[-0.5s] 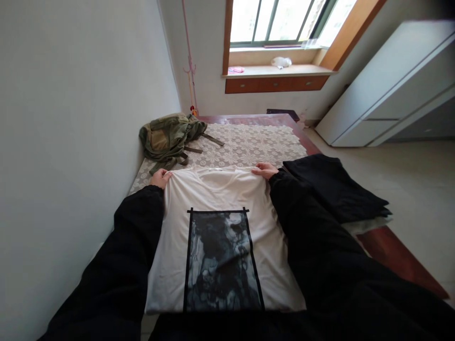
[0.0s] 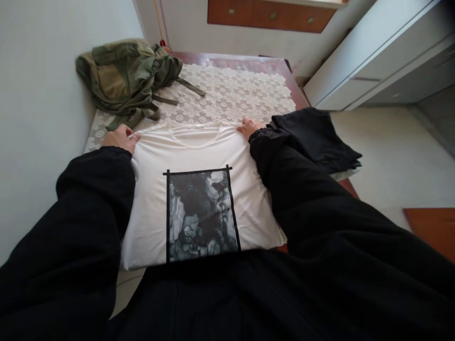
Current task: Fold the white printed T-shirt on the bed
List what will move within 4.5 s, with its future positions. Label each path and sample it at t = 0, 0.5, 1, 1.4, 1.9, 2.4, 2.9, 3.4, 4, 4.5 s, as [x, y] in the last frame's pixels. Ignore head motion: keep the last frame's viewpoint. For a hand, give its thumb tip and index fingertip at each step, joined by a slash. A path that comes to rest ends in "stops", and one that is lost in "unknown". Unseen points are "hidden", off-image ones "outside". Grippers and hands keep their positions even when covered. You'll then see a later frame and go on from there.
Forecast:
left hand: [140, 136]/[129, 137] [188, 155]/[179, 139] [188, 155]/[175, 135] [190, 155]/[175, 139] stops

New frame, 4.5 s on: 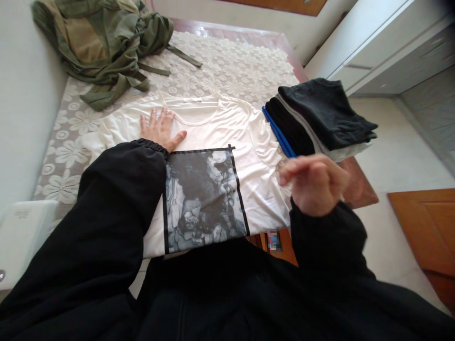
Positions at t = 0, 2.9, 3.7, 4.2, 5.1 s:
right hand: [308, 169]/[281, 145] [273, 234]/[272, 231] [271, 157]/[273, 153] [275, 158]/[277, 138] [250, 157]/[241, 140]

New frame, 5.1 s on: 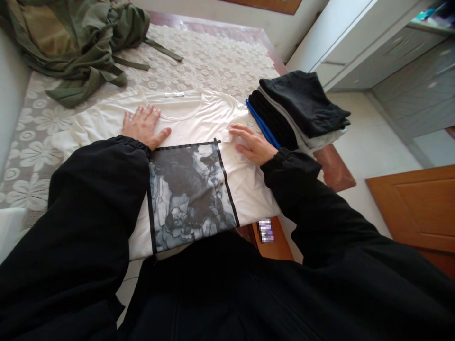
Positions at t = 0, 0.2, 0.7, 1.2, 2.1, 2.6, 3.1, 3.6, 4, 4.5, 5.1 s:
left hand: [170, 129]/[161, 108] [171, 130]/[161, 108] [170, 128]/[159, 110] [171, 128]/[160, 110] [169, 129]/[160, 109] [178, 136]/[175, 119] [242, 133]/[234, 129] [245, 125]/[235, 124] [238, 127]/[232, 130] unknown
right hand: [236, 149]/[226, 133] [229, 154]/[221, 135] [303, 211]/[298, 213] [273, 232]/[275, 230] unknown

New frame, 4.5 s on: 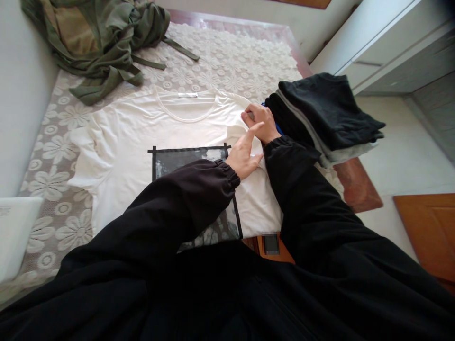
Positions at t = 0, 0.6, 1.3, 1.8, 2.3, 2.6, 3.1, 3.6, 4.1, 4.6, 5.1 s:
right hand: [241, 113]/[242, 117] [246, 107]/[246, 115] [240, 111]/[247, 116] [243, 109]/[247, 116] [243, 113]/[246, 114] [240, 117]/[242, 114] [234, 126]/[235, 127] [235, 127]/[236, 125] [235, 125]/[236, 125] [233, 127]/[232, 125] [231, 130]/[230, 121]

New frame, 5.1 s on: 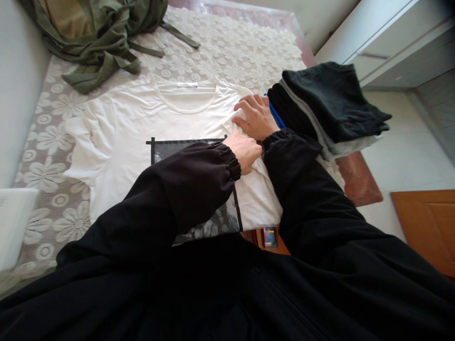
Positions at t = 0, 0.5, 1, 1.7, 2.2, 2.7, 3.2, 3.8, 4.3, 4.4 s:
left hand: [251, 161]/[250, 159] [252, 158]/[253, 141] [254, 162]/[248, 137] [227, 152]/[219, 135] [85, 164]/[68, 161] [78, 163]/[66, 160] [128, 175]/[132, 160] [111, 190]/[125, 179] [102, 189]/[111, 187] [101, 188]/[108, 186]
right hand: [232, 121]/[231, 112] [241, 115]/[239, 121] [237, 114]/[237, 109] [235, 118]/[232, 116] [218, 121]/[216, 120] [53, 135]/[68, 127] [81, 87]/[115, 114] [114, 109]/[105, 110] [100, 103]/[94, 108] [99, 103]/[93, 107]

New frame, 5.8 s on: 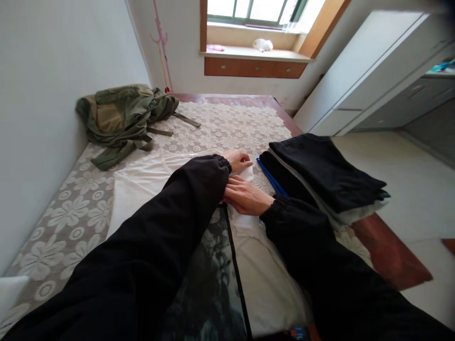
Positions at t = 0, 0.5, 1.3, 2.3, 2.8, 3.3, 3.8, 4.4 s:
white printed T-shirt: [196, 232] [192, 225] [189, 228] [190, 230] [189, 230] [190, 230] [189, 224] [192, 240]
left hand: [251, 164]/[248, 166] [250, 168]/[257, 163] [251, 170]/[254, 167] [250, 169]/[255, 166] [249, 168]/[255, 167] [249, 168]/[255, 165] [249, 166]/[254, 156] [155, 213]/[155, 187]
right hand: [224, 199]/[223, 201] [223, 197]/[219, 197] [242, 243]/[249, 232] [255, 232]/[256, 229] [260, 233]/[251, 230] [274, 239]/[258, 224] [260, 220]/[243, 209] [233, 215]/[232, 187]

